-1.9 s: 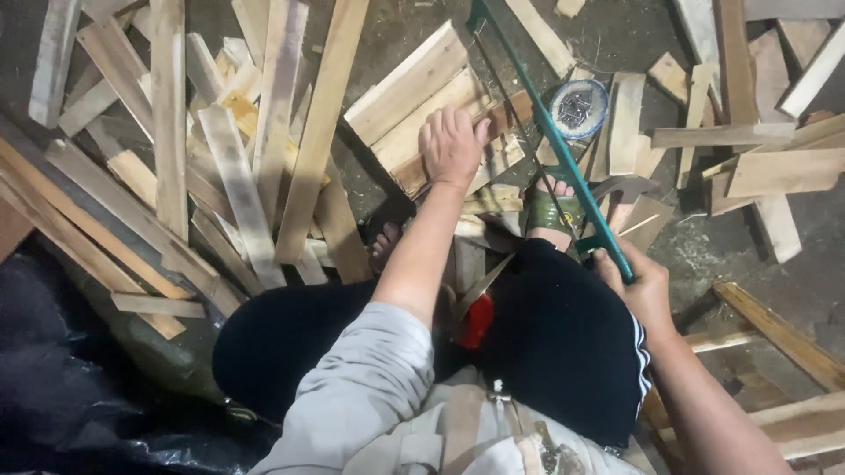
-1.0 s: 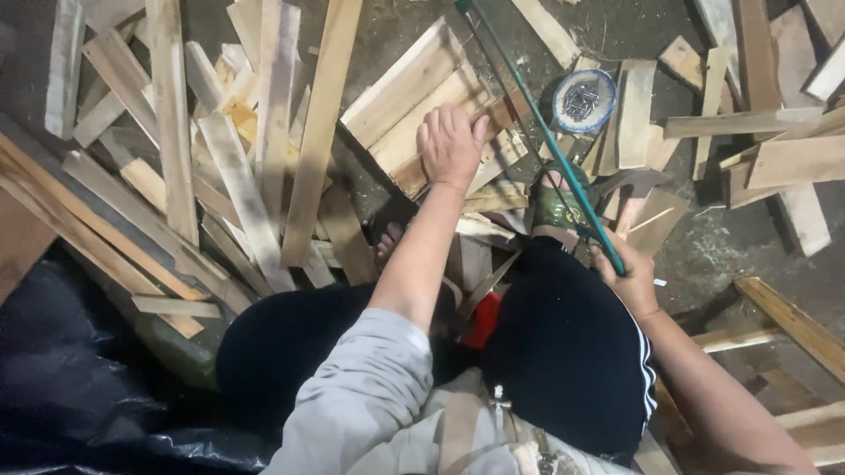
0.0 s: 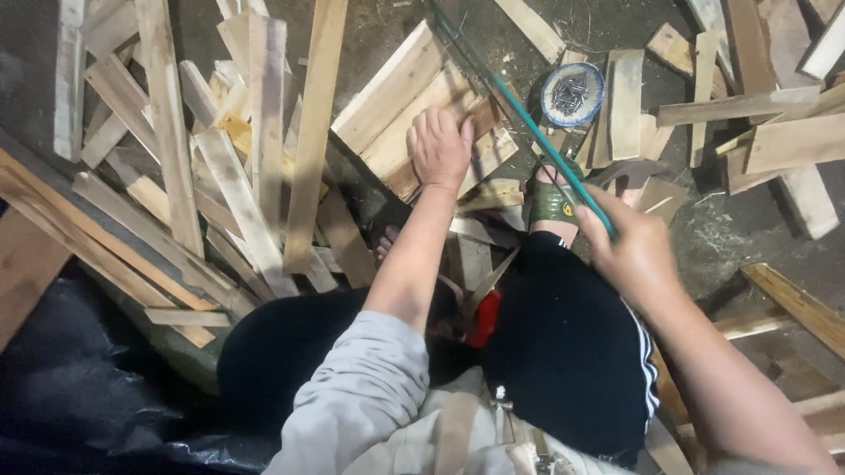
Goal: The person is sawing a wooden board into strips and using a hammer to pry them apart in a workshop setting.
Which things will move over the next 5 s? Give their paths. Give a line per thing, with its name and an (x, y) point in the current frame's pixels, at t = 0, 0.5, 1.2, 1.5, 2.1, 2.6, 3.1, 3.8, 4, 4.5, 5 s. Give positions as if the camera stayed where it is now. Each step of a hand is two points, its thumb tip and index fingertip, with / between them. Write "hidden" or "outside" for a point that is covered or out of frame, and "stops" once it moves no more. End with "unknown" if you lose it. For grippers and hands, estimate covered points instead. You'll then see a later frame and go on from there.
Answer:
teal hacksaw: (518, 116) (510, 93) (524, 118) (520, 114) (521, 93) (552, 94) (539, 114) (723, 89) (706, 94) (695, 97) (695, 97)
right hand: (575, 213)/(575, 186) (540, 192)/(545, 167) (574, 224)/(578, 206) (568, 213)/(573, 196) (542, 199)/(548, 184) (584, 199)/(590, 183) (580, 215)/(577, 208) (695, 175)/(720, 152) (651, 192)/(696, 157) (521, 76)/(501, 87) (508, 83)/(496, 100)

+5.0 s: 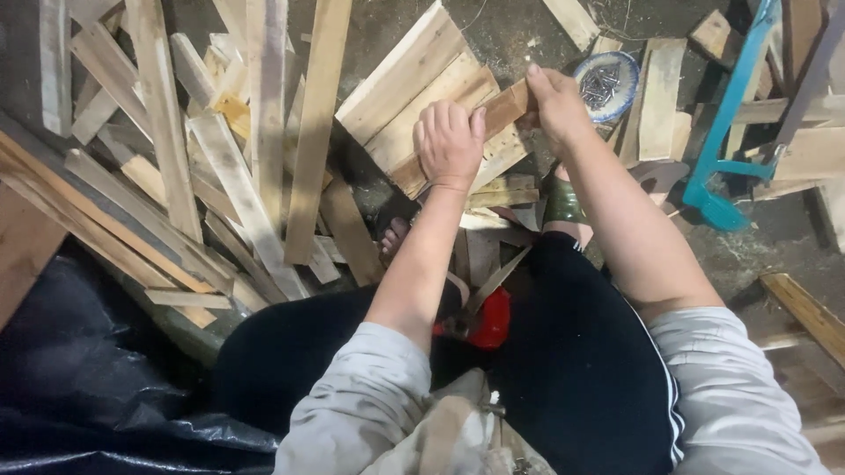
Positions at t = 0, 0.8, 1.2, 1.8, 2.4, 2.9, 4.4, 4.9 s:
short brown wooden strip: (466, 135) (468, 136) (468, 136) (458, 141) (441, 135) (493, 191) (485, 144) (482, 146)
small square wood offcut: hidden hidden (528, 93) (548, 49) (524, 35) stops
left hand: (479, 110)/(462, 115) (481, 112)/(464, 117) (481, 111)/(463, 118) (507, 121)/(465, 112) (441, 94)/(446, 75) (501, 168)/(499, 163) (432, 185)/(431, 182) (429, 187)/(428, 186)
right hand: (534, 67)/(519, 86) (532, 71)/(517, 110) (523, 108)/(519, 100) (546, 84)/(563, 39) (620, 172)/(612, 158) (559, 155)/(549, 141) (535, 110)/(534, 86) (546, 104)/(541, 93)

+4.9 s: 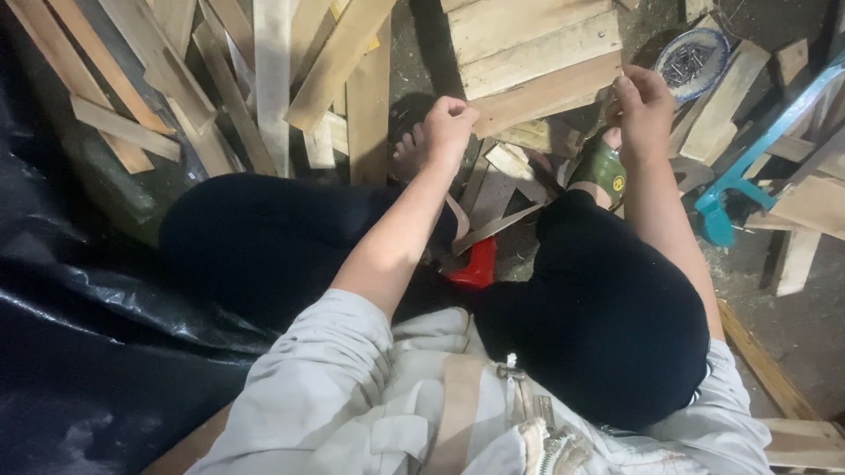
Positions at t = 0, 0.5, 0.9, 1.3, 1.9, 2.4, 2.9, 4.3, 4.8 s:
right hand: (623, 82)/(622, 71) (624, 82)/(621, 75) (625, 87)/(621, 79) (628, 90)/(623, 87) (629, 88)/(623, 86) (640, 106)/(638, 99) (670, 98)/(679, 90) (677, 103)/(691, 103) (702, 109)/(702, 100)

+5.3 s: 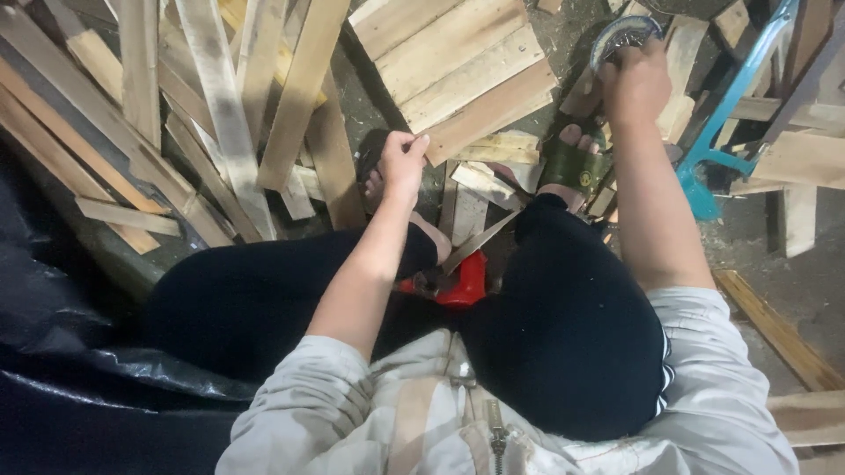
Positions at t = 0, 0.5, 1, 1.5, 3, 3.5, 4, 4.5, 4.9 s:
short brown wooden strip: (490, 112) (490, 112) (488, 113) (498, 109) (470, 133) stops
small metal nail: hidden hidden (618, 62) (656, 130) hidden hidden hidden hidden (626, 72)
left hand: (423, 139)/(418, 143) (423, 139)/(417, 142) (421, 138)/(417, 142) (439, 133)/(433, 139) (406, 155)/(401, 160) stops
right hand: (611, 69)/(621, 56) (618, 61)/(622, 57) (638, 66)/(639, 63) (680, 132)/(678, 133) (633, 64)/(653, 60) (635, 74)/(645, 70) (622, 89)/(633, 75) (608, 84)/(613, 77) (636, 72)/(624, 67)

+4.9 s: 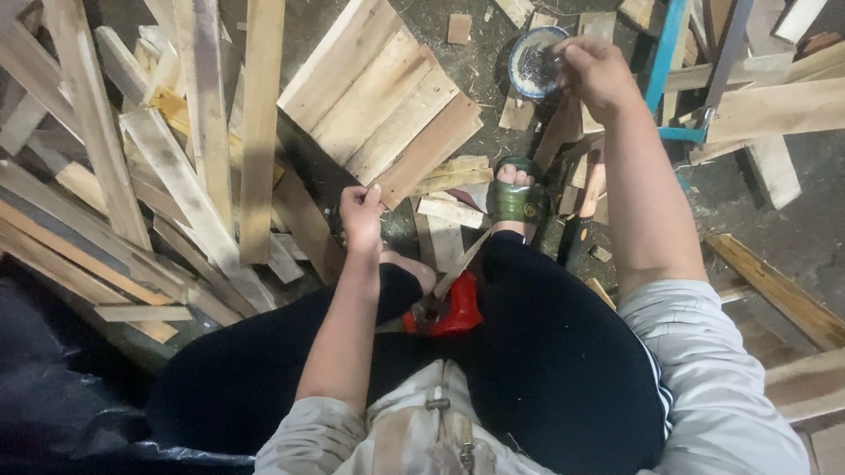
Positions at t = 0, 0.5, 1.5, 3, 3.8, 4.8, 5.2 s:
short brown wooden strip: (426, 150) (428, 150) (427, 152) (430, 153) (448, 145) (452, 133) (445, 125)
small metal nail: (560, 53) (554, 63) (542, 65) (542, 62) (646, 206) (445, 192) (422, 189)
left hand: (373, 188)/(369, 191) (375, 188)/(371, 191) (374, 189)/(371, 194) (375, 190)/(372, 193) (395, 177)/(390, 183) (405, 168)/(397, 171) (397, 161)/(390, 164)
right hand: (569, 50)/(556, 48) (570, 66)/(562, 50) (557, 64)/(556, 51) (553, 58)/(555, 44) (671, 208)/(681, 165) (442, 189)/(446, 186) (423, 189)/(426, 181)

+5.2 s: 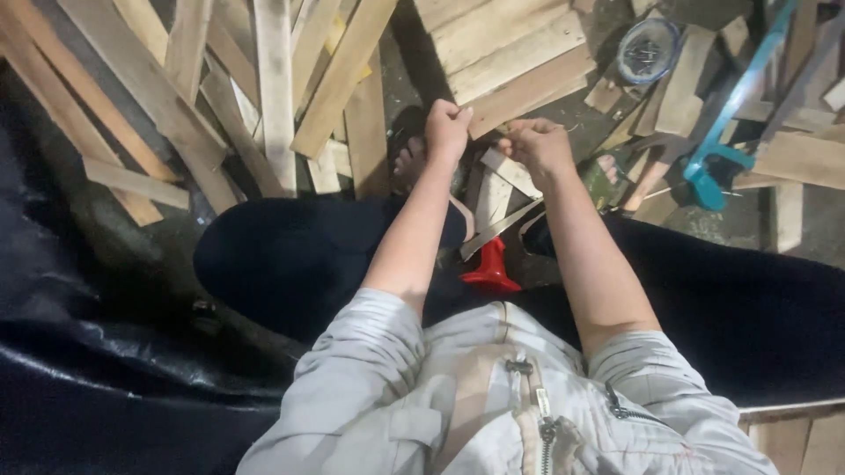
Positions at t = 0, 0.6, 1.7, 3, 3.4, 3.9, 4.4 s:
short brown wooden strip: (529, 92) (532, 84) (530, 82) (521, 108) (516, 111) (520, 104) (520, 105)
small metal nail: (507, 132) (490, 125) hidden hidden hidden hidden hidden
right hand: (511, 131)/(513, 126) (499, 123)/(491, 113) (487, 111)/(488, 105) outside outside outside (762, 72)/(769, 77)

